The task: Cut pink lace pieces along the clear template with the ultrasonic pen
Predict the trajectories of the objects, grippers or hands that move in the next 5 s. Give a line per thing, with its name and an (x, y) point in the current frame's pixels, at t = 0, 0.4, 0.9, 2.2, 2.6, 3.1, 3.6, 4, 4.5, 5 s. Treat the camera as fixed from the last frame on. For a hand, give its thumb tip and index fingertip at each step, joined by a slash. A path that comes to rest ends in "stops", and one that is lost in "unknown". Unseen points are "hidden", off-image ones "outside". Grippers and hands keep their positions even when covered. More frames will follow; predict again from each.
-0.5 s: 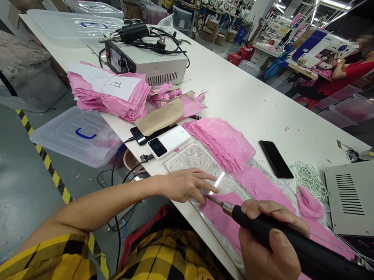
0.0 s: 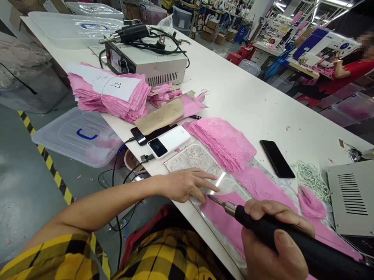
black ultrasonic cutting pen: (293, 243) (294, 247) (362, 272) outside outside outside outside outside outside outside
left hand: (191, 189)/(201, 205) (192, 190)/(200, 206) (195, 189)/(205, 204) (213, 205)/(224, 211) (219, 200)/(230, 204) (244, 207)/(247, 205) (239, 208)/(250, 208) (237, 214)/(250, 213) (236, 217)/(250, 215) (252, 276)/(277, 269)
right hand: (277, 229)/(280, 221) (275, 233)/(277, 225) (326, 245)/(328, 225) (337, 224)/(339, 219) outside outside outside outside outside outside

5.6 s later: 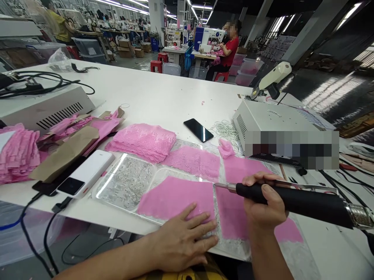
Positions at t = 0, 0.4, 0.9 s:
black ultrasonic cutting pen: (293, 201) (287, 198) (284, 196)
right hand: (264, 188)/(267, 180) (257, 186)/(260, 178) (256, 185)/(258, 180)

